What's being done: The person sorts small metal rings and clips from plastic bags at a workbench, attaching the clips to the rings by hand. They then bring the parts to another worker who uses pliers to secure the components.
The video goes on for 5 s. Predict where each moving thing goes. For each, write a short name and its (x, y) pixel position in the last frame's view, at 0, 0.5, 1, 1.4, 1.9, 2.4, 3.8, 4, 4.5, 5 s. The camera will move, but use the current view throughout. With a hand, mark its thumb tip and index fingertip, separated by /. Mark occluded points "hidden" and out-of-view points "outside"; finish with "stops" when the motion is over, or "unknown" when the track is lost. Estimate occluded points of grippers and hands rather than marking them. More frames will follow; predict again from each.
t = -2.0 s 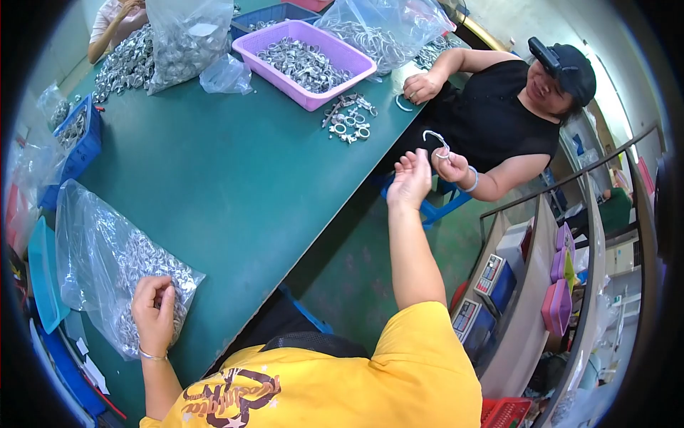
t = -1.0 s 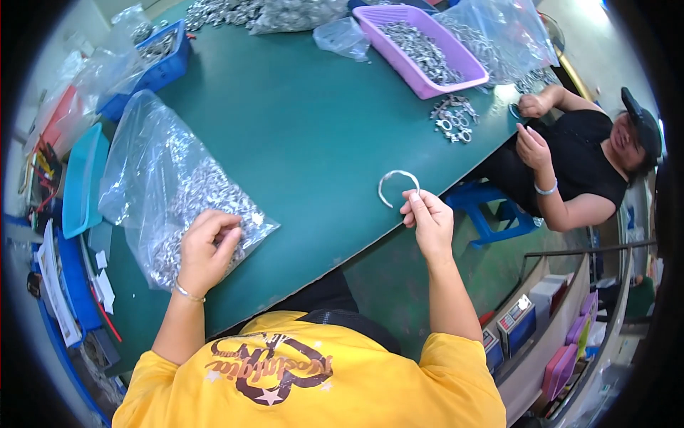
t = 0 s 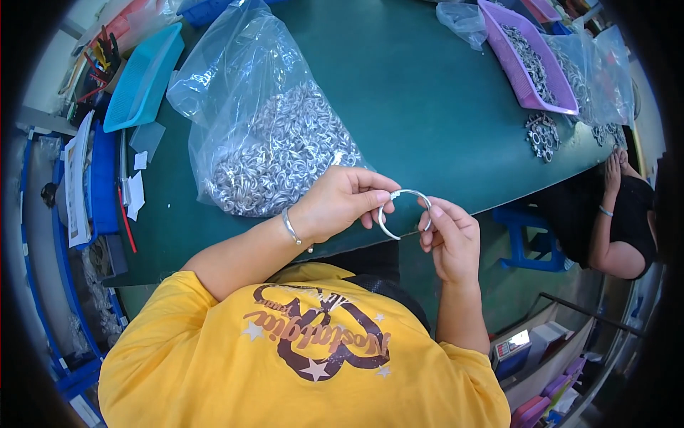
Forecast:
silver open metal bangle: (405, 213) (399, 220) (400, 221) (400, 224) (399, 223) (400, 224) (407, 232) (399, 241) (404, 233) (410, 231)
left hand: (387, 195)/(399, 189) (383, 200)/(395, 198) (381, 200)/(392, 200) (383, 203)/(393, 201) (384, 204)/(395, 198) (384, 206)/(395, 200) (386, 211)/(396, 206) (386, 212)/(395, 207) stops
right hand: (435, 207)/(422, 201) (428, 215)/(417, 210) (433, 213)/(421, 203) (434, 214)/(423, 202) (434, 212)/(423, 202) (434, 216)/(426, 205) (428, 236)/(427, 212) (425, 235)/(424, 220) (419, 239)/(425, 215) (434, 223)/(431, 209)

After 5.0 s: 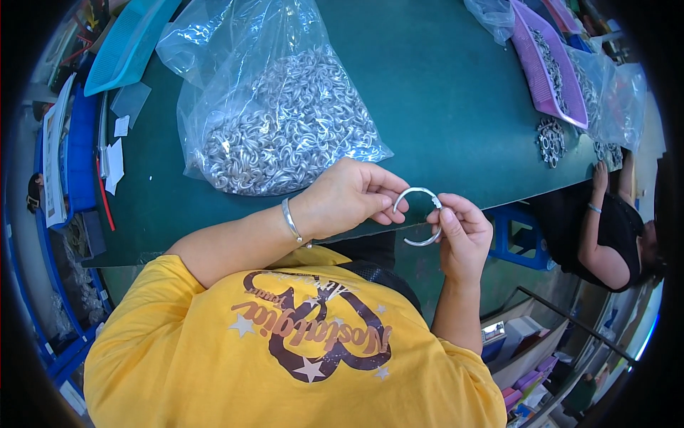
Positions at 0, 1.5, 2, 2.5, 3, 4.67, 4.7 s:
silver open metal bangle: (418, 216) (423, 199) (434, 192) (430, 195) (424, 195) (422, 180) (423, 180)
left hand: (393, 196)/(408, 192) (399, 184)/(409, 172) (398, 177)/(411, 174) (397, 183)/(413, 180) (400, 187)/(416, 184) (390, 164)/(394, 156) (390, 164)/(394, 157)
right hand: (445, 210)/(442, 194) (451, 209)/(440, 197) (454, 209)/(456, 190) (449, 214)/(458, 199) (434, 216)/(448, 201) (413, 211)/(415, 198) (414, 211)/(415, 198)

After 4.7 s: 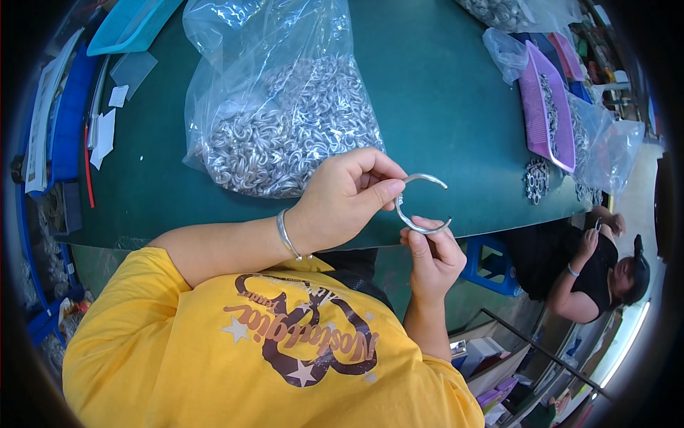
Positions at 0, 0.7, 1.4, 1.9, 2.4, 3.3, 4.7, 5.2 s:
silver open metal bangle: (423, 203) (422, 215) (430, 212) (516, 216) (536, 243) (484, 195) stops
left hand: (400, 187)/(403, 179) (395, 192)/(401, 188) (396, 218)/(400, 219) (389, 209)/(394, 209) (381, 203)/(388, 202) (383, 199)/(391, 198) (273, 132)/(278, 122) unknown
right hand: (410, 231)/(413, 219) (427, 232)/(437, 225) (444, 234)/(447, 225) (506, 230)/(506, 227) (537, 266)/(531, 258) (502, 216)/(504, 210) (464, 204)/(512, 194) (463, 203)/(513, 197)

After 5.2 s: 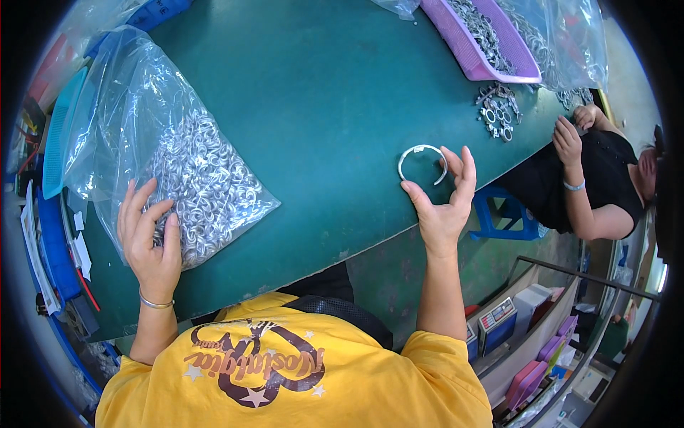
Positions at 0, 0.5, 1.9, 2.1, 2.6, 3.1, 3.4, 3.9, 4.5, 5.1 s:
silver open metal bangle: (422, 166) (422, 166) (425, 170) (421, 174) (418, 203) (420, 204) (427, 206) (473, 160) stops
right hand: (406, 183)/(465, 149) (406, 182)/(469, 150) (408, 183)/(478, 156) (415, 181)/(476, 161) (429, 190)/(471, 179) (433, 194)/(480, 185) (444, 194)/(454, 186) (483, 195)/(489, 185) (430, 160)/(434, 170) (414, 155)/(418, 173)

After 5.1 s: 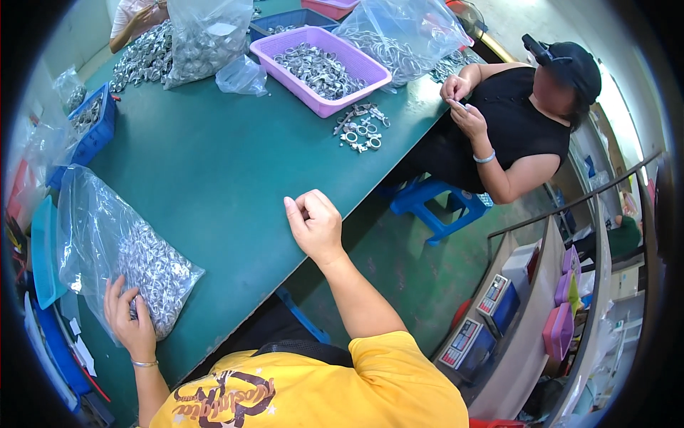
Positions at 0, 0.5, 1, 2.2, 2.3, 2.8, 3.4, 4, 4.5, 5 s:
silver open metal bangle: (345, 180) (345, 180) (440, 123) (294, 224) (282, 230) (264, 254) (262, 259) stops
right hand: (291, 201)/(301, 213) (394, 154)/(396, 156) (444, 123)/(438, 125) (306, 243)/(304, 238) (296, 251)/(295, 247) (274, 281)/(273, 272) (272, 285)/(270, 279) (262, 296)/(263, 289) (271, 290)/(271, 283) (274, 288)/(273, 282)

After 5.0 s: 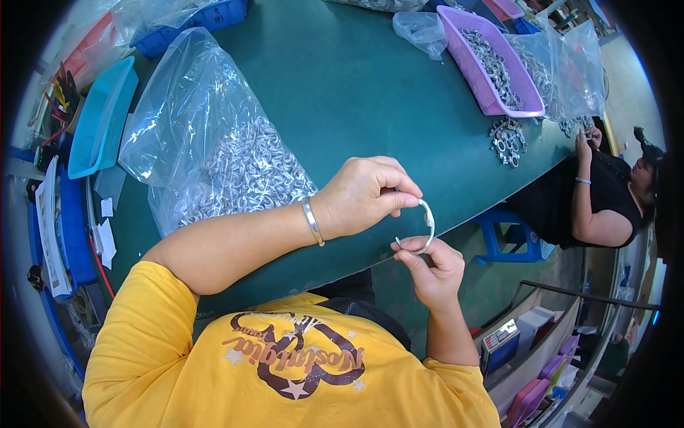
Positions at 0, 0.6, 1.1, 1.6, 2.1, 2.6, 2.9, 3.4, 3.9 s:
silver open metal bangle: (415, 226) (410, 231) (409, 232) (420, 217) (426, 212) (434, 218) (432, 220) (423, 226) (428, 221)
right hand: (401, 252)/(404, 246) (396, 258)/(400, 254) (396, 259)/(401, 255) (439, 228)/(427, 221) (439, 231)/(436, 218) (443, 237)/(468, 222) (445, 238)/(457, 233) (439, 246)/(439, 250) (440, 243)/(444, 246)

